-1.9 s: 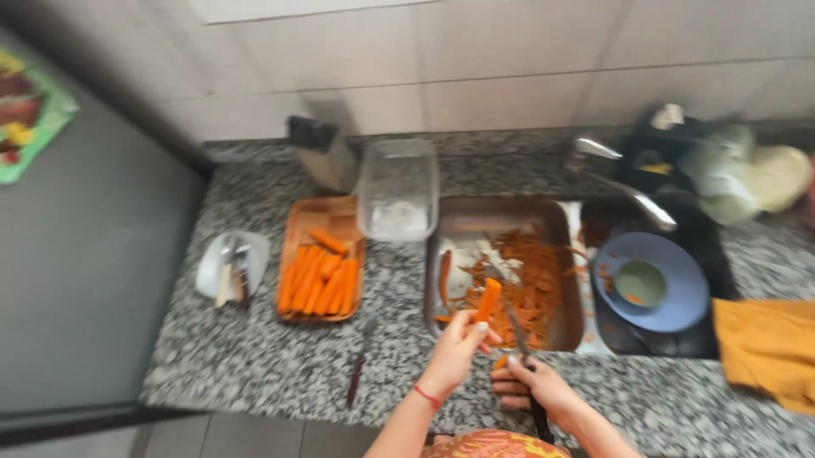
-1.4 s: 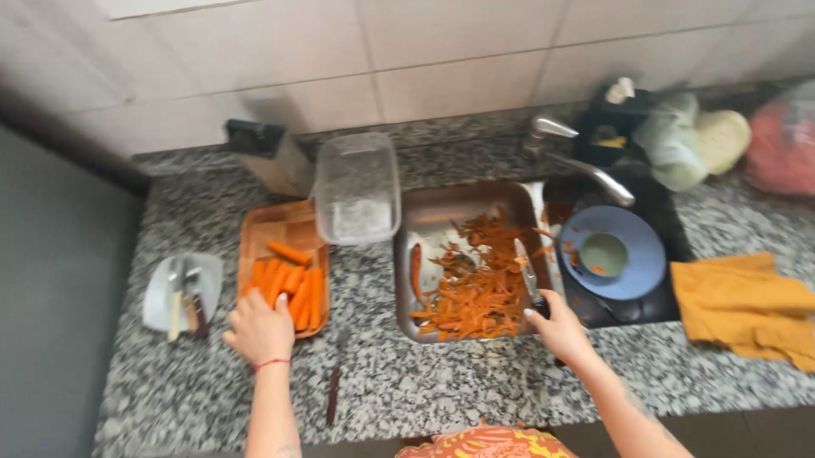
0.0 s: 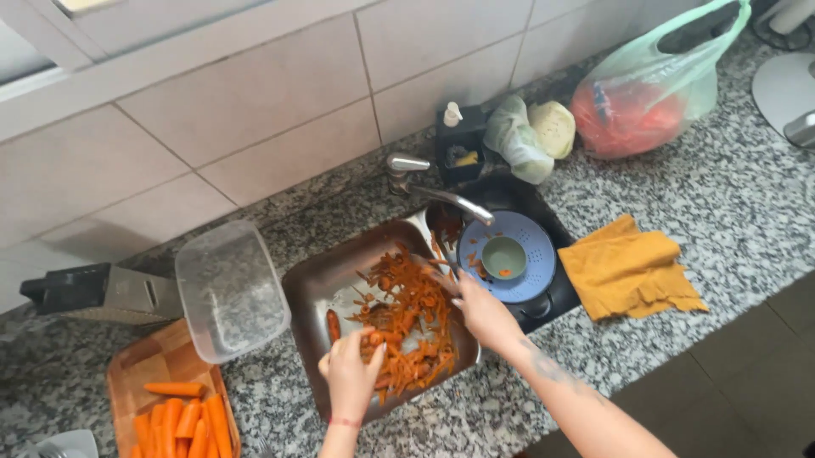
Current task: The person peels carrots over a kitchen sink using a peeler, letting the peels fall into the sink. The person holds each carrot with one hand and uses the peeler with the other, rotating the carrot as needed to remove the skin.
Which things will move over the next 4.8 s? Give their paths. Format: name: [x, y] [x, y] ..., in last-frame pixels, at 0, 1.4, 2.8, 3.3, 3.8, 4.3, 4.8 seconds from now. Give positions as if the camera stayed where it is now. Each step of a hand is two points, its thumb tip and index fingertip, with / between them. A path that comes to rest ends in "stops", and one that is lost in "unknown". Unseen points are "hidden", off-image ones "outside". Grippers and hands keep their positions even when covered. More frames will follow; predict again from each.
metal peeler with black handle: [443, 281] [394, 325] [404, 340] [411, 322] [410, 326] [395, 324] [382, 381]
large carrot with a dark blemish: [376, 341] [347, 386] [391, 373] [352, 349] [373, 370] [386, 383] [363, 365]
left hand: [381, 349]/[373, 335] [341, 385]/[347, 361] [406, 379]/[399, 360] [327, 352]/[321, 330] [346, 387]/[340, 366] [380, 404]/[380, 400] [363, 400]/[370, 382]
right hand: [458, 300]/[457, 278] [407, 350]/[411, 353] [411, 367]/[432, 362] [413, 351]/[425, 356] [416, 364]/[422, 359] [403, 336]/[417, 358] [416, 397]/[388, 373]

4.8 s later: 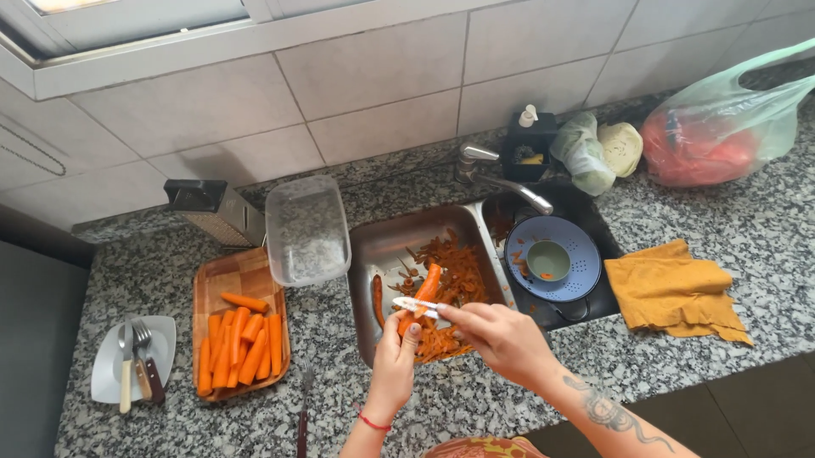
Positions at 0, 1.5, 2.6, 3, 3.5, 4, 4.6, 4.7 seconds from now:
metal peeler with black handle: [436, 312] [436, 319] [469, 278] [460, 294] [482, 291] [477, 257] [448, 246] [443, 245]
large carrot with a dark blemish: [419, 300] [412, 304] [421, 307] [412, 311] [415, 335] [406, 333] [406, 317] [403, 315]
left hand: [416, 324]/[420, 319] [405, 327]/[412, 319] [406, 327]/[418, 323] [399, 322]/[419, 318] [398, 344]/[419, 348] [396, 343]/[411, 348] [404, 313]/[409, 309] [404, 324]/[410, 319]
right hand: [462, 333]/[442, 305] [469, 339]/[452, 312] [494, 290]/[484, 274] [483, 312]/[476, 286] [494, 304]/[489, 293] [495, 271]/[496, 269] [472, 236]/[462, 221] [463, 254]/[453, 245]

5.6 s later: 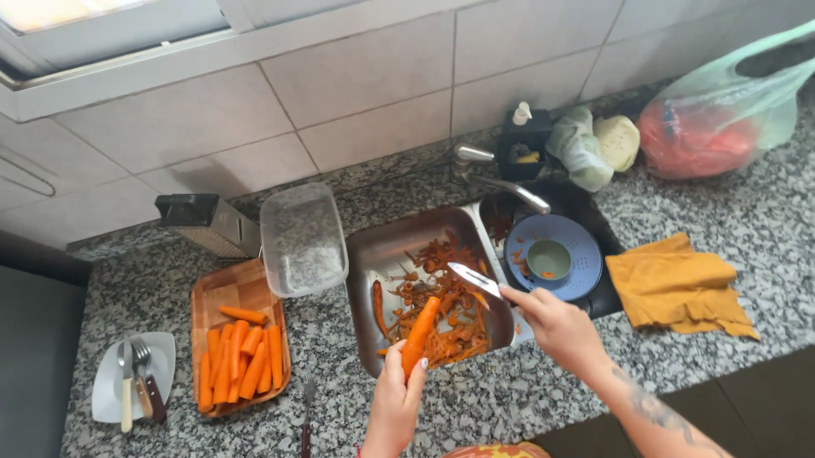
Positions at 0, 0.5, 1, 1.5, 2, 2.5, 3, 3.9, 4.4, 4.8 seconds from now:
metal peeler with black handle: [490, 286] [477, 291] [444, 335] [461, 296] [449, 312] [472, 284] [452, 305] [484, 279] [481, 277] [447, 311]
right hand: [522, 313]/[503, 287] [519, 315]/[490, 290] [494, 344]/[459, 326] [502, 320]/[478, 291] [500, 323]/[467, 304] [509, 306]/[487, 286] [508, 320]/[472, 299] [520, 303]/[495, 282] [517, 296]/[493, 280] [493, 331]/[466, 309]

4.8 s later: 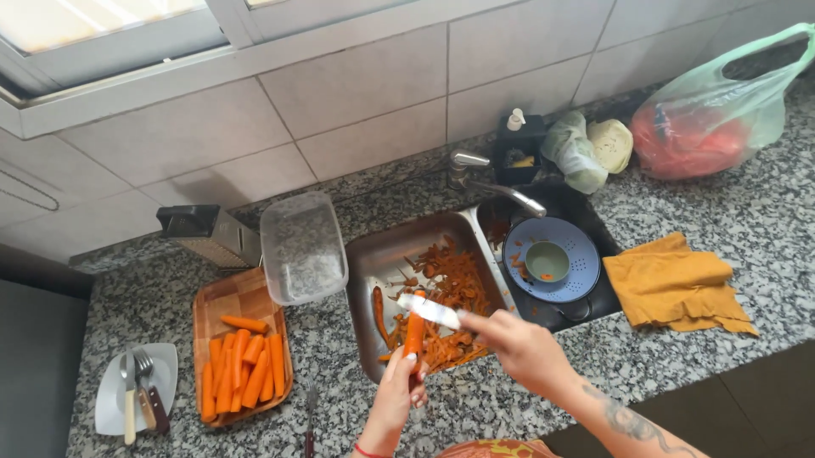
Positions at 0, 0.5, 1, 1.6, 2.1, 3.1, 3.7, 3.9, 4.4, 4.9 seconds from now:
metal peeler with black handle: [446, 317] [490, 278] [450, 320] [447, 289] [456, 322] [458, 301] [452, 313] [487, 272] [470, 321] [448, 292]
large carrot with a dark blemish: [415, 332] [430, 339] [422, 339] [435, 341] [425, 342] [418, 333] [416, 348] [423, 341] [407, 358] [429, 352]
left hand: [414, 356]/[424, 354] [421, 364]/[431, 353] [414, 361]/[430, 349] [431, 356]/[441, 357] [430, 359]/[426, 358] [415, 354]/[422, 357] [403, 354]/[428, 365] [423, 359]/[424, 347] [382, 327]/[419, 354] [436, 356]/[440, 349]
right hand: [491, 336]/[464, 315] [523, 297]/[501, 280] [504, 333]/[466, 316] [452, 305]/[443, 287] [495, 337]/[469, 317] [491, 324]/[474, 302] [487, 327]/[470, 304] [501, 294]/[496, 268] [460, 327]/[448, 314] [464, 312]/[454, 301]

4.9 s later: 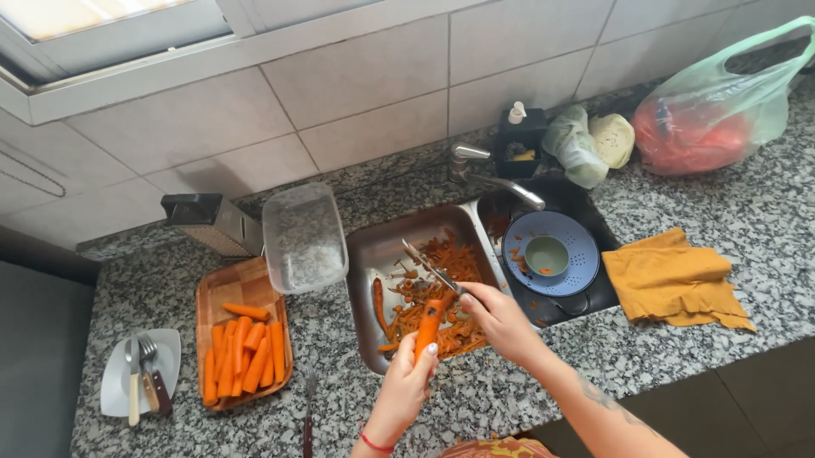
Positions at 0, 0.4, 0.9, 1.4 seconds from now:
metal peeler with black handle: [446, 280] [448, 332] [439, 331] [453, 302]
left hand: [432, 342]/[437, 336] [428, 346]/[425, 349] [419, 339]/[412, 346] [418, 347]/[416, 359]
right hand: [460, 300]/[452, 289] [482, 347]/[461, 320] [474, 343]/[457, 319] [484, 315]/[470, 294]

